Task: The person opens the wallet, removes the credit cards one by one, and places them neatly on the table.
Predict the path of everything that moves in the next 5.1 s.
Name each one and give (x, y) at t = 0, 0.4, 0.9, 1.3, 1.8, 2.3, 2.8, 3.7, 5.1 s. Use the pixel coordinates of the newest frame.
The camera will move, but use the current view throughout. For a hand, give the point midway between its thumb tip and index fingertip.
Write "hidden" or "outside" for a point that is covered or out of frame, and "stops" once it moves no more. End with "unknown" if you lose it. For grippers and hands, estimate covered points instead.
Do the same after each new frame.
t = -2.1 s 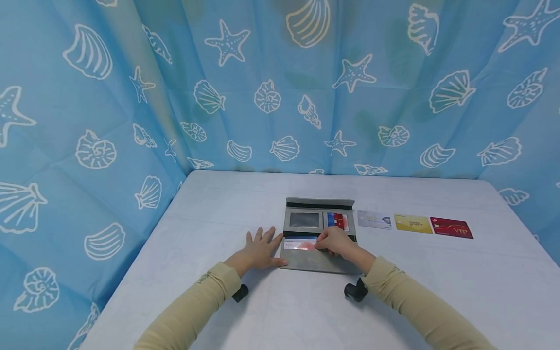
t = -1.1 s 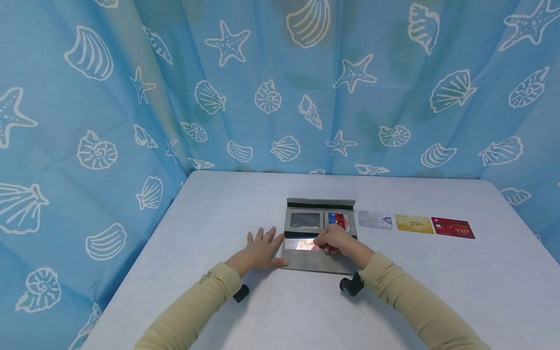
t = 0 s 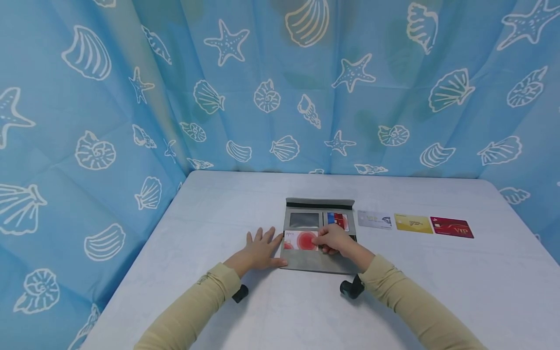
white card with red circles: (301, 240) (306, 234) (324, 229) (347, 227) (373, 229) (383, 239) (377, 240) stops
right hand: (318, 238) (321, 229) (340, 223) (361, 222) (388, 227) (397, 237) (393, 238) (386, 240) (389, 242)

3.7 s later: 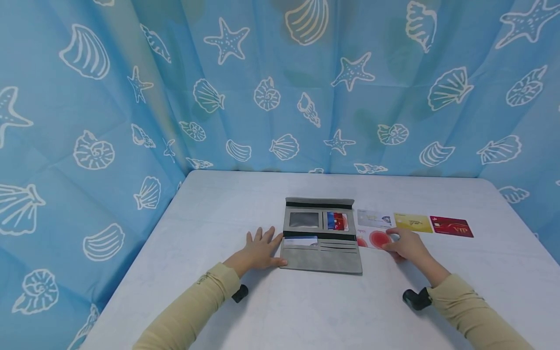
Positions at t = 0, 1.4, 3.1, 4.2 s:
right hand: (386, 239) (389, 241) (377, 228) (319, 239)

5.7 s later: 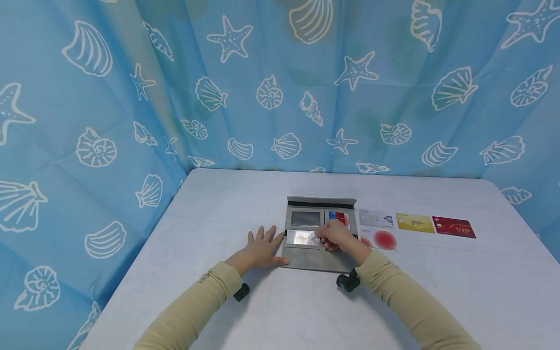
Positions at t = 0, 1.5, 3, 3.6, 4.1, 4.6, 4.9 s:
silver VIP card: (304, 238) (311, 229) (365, 231) (392, 234) (415, 238) (422, 243) (422, 243)
right hand: (320, 234) (326, 221) (380, 222) (407, 224) (429, 229) (439, 234) (438, 235)

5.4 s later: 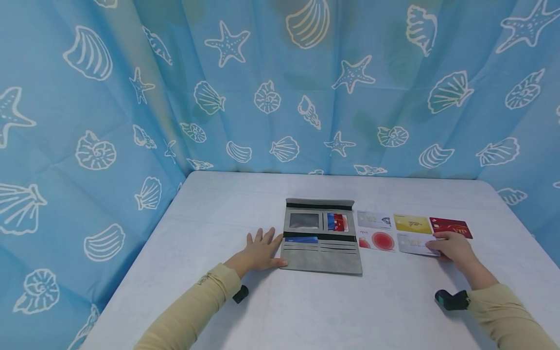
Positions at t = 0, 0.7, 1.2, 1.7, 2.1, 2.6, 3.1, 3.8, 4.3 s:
right hand: (430, 238) (431, 241) (431, 240) (433, 235) (416, 223) (383, 220) (355, 221) (328, 229) (320, 236)

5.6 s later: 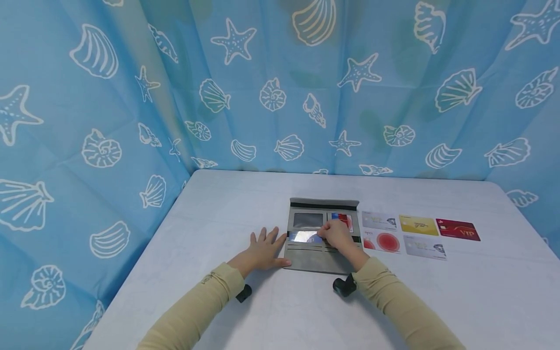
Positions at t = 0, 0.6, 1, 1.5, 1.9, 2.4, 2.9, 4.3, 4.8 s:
blue VIP card: (305, 236) (306, 234) (306, 233) (310, 231) (322, 230) (344, 229) (373, 227) (434, 239) (452, 244)
right hand: (322, 231) (322, 228) (322, 227) (326, 222) (338, 221) (360, 220) (388, 219) (451, 231) (473, 237)

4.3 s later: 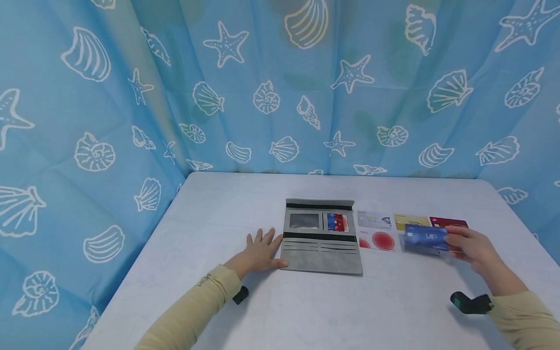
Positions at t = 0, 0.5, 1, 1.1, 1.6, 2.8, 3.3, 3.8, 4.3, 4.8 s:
blue VIP card: (427, 237) (445, 242) (458, 247) stops
right hand: (444, 230) (465, 235) (479, 242) (480, 243) (479, 242) (474, 248) (479, 238) (444, 221) (398, 212) (370, 210)

